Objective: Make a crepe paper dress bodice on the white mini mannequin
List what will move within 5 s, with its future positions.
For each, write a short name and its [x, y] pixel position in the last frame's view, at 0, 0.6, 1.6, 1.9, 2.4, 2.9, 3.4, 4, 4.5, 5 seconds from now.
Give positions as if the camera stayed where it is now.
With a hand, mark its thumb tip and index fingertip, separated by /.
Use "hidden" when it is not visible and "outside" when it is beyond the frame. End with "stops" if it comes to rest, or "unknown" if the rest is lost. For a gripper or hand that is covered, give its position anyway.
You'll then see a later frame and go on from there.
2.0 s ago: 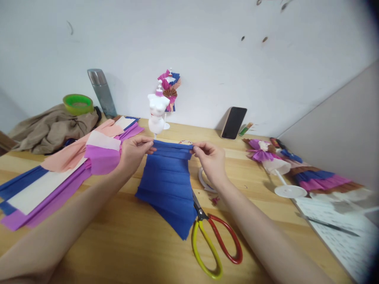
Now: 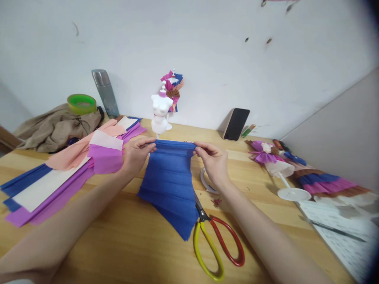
left hand: [156, 144]/[156, 140] [157, 144]/[156, 144] [158, 145]/[156, 144] [157, 146]/[156, 141] [155, 145]/[157, 142] [154, 145]/[158, 146] [155, 145]/[157, 147] [158, 144]/[154, 145] stops
right hand: [195, 147]/[193, 143] [196, 147]/[193, 146] [194, 149]/[195, 147] [195, 148]/[193, 145] [196, 148]/[193, 144] [197, 148]/[192, 146] [198, 148]/[193, 147] [196, 147]/[196, 149] stops

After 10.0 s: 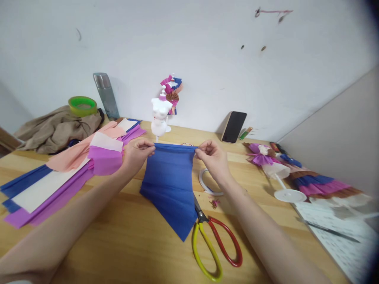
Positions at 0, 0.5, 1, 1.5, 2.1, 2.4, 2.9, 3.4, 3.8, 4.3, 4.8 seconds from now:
right hand: [195, 150]/[200, 150] [198, 148]/[192, 148] [197, 150]/[197, 154] [196, 151]/[199, 155] [197, 148]/[200, 147] [198, 148]/[193, 147] [199, 148]/[195, 150] [196, 151]/[196, 152] [196, 151]/[198, 152] [196, 149]/[193, 148] [199, 149]/[195, 151]

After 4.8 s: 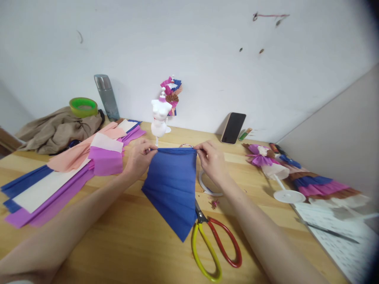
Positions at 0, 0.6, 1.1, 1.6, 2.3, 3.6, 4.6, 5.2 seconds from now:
blue crepe paper piece with narrow pleats: [176, 151] [176, 154] [174, 157] [175, 157] [173, 158] [181, 158] [178, 165] [176, 157]
left hand: [155, 149]/[158, 151] [157, 155]/[156, 153] [152, 160]/[158, 156] [158, 160]/[157, 159] [155, 155]/[158, 156] [164, 154]/[162, 160] [170, 160]/[166, 167] [156, 156]/[157, 156]
right hand: [199, 150]/[194, 152] [195, 152]/[193, 149] [191, 151]/[192, 152] [191, 155]/[191, 152] [188, 157]/[190, 156] [183, 162]/[184, 147] [183, 164]/[184, 168] [192, 159]/[192, 159]

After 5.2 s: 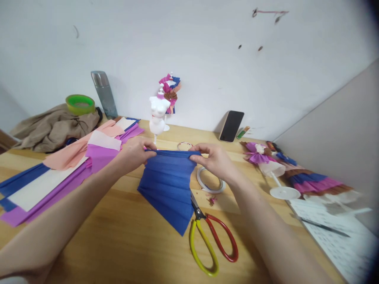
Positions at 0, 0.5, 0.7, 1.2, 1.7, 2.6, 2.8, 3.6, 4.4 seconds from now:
blue crepe paper piece with narrow pleats: [175, 155] [181, 153] [183, 156] [181, 168] [178, 175] [181, 150] [181, 151] [183, 148] [184, 145]
right hand: [190, 156]/[190, 157] [195, 145]/[192, 137] [205, 140]/[199, 136] [206, 140]/[204, 139] [182, 158]/[177, 156] [191, 159]/[191, 142] [185, 161]/[189, 134] [204, 155]/[203, 140] [196, 149]/[202, 141]

